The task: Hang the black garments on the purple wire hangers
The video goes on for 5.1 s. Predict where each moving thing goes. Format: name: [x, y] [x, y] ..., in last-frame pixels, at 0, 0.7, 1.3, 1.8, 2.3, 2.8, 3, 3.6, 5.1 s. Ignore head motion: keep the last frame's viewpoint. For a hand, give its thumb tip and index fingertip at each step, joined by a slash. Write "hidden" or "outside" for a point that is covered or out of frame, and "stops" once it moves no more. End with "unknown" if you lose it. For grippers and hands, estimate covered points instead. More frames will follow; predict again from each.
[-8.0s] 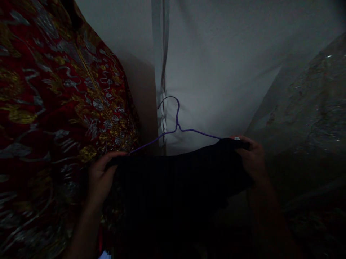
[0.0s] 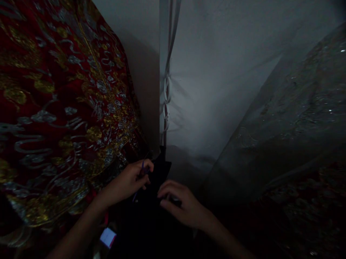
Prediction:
black garment: [149, 212] [151, 193] [155, 168] [160, 166] [163, 169] [155, 167] [154, 166] [165, 165] [161, 172]
purple wire hanger: [143, 174] [142, 140] [150, 106] [165, 117] [165, 130] stops
left hand: [149, 175]/[150, 174] [129, 133]/[137, 124] unknown
right hand: [157, 218]/[153, 207] [202, 136]/[200, 142] [202, 109]/[200, 117] [209, 128]/[208, 133] [208, 149]/[211, 146] [159, 175]/[159, 182] [161, 173]/[160, 179] [163, 186]/[161, 195] [164, 177]/[164, 186]

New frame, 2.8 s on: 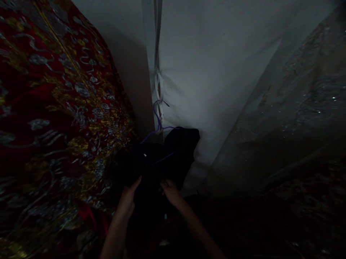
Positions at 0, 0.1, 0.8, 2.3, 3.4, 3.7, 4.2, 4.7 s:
black garment: [153, 171] [152, 171] [164, 168] [160, 177] [157, 203] [156, 190] [178, 171] [184, 169]
left hand: [141, 177]/[141, 177] [140, 178]/[140, 178] [163, 199]/[165, 201] unknown
right hand: [158, 179]/[159, 187] [161, 178]/[160, 183] [163, 193]/[161, 202] [163, 183]/[164, 193] [180, 155]/[181, 156] [182, 161]/[180, 159] [216, 147]/[214, 146] [225, 135]/[211, 136]

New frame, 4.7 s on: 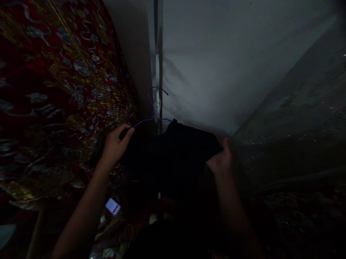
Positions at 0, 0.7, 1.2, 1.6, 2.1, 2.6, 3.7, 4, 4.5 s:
black garment: [170, 158] [152, 187] [143, 193] [161, 165] [159, 164] [148, 153] [155, 151] [148, 161] [150, 159]
purple wire hanger: [156, 120] [139, 173] [157, 146] [175, 107] [160, 119] [156, 120] stops
left hand: [133, 129]/[134, 128] [156, 151]/[161, 154] [184, 161]/[196, 158] [104, 136]/[126, 132] [130, 160]/[129, 160] [135, 166]/[133, 165] [153, 175]/[153, 177] [147, 162]/[148, 159] [152, 142]/[156, 140]
right hand: [220, 133]/[207, 131] [168, 157]/[170, 142] [198, 157]/[197, 155] unknown

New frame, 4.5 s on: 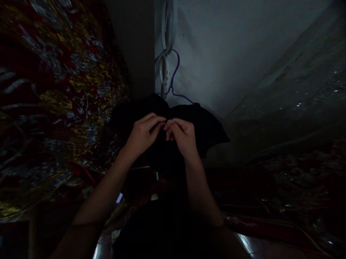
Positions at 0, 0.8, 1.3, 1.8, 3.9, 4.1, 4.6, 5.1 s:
black garment: [165, 144] [170, 141] [164, 178] [160, 165] [189, 147] [173, 185] [144, 172] [165, 157]
purple wire hanger: [171, 94] [171, 94] [171, 94] [171, 94] [202, 83] [153, 141] [124, 136] [147, 89]
left hand: [164, 125]/[168, 122] [134, 140]/[134, 142] [162, 148]/[166, 143] [145, 163]/[147, 163] [152, 103]/[157, 98] [156, 131]/[162, 123] [131, 137]/[130, 129] [142, 139]/[145, 135]
right hand: [168, 121]/[165, 131] [178, 147]/[177, 154] [162, 163]/[159, 159] [172, 125]/[170, 124] unknown

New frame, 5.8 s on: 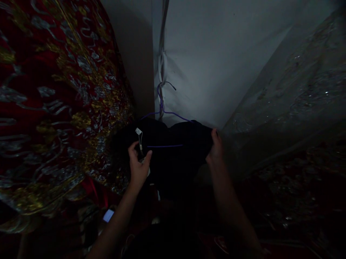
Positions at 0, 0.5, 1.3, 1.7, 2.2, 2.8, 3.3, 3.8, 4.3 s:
black garment: [165, 157] [163, 150] [157, 148] [156, 147] [157, 148] [156, 151] [152, 152] [156, 150] [160, 148]
left hand: [151, 151]/[140, 142] [148, 151]/[152, 148] [148, 157]/[150, 152] [151, 163]/[150, 161] [157, 163]/[151, 158] [156, 167]/[150, 163] [152, 174]/[145, 169] [155, 175]/[149, 168] [161, 174]/[162, 173]
right hand: [212, 128]/[205, 128] [171, 157]/[175, 155] [154, 166]/[154, 172] [162, 154]/[159, 155] [162, 166]/[162, 177] [164, 170]/[163, 171] [158, 171]/[157, 172] [163, 177]/[162, 182] [167, 155]/[166, 160]

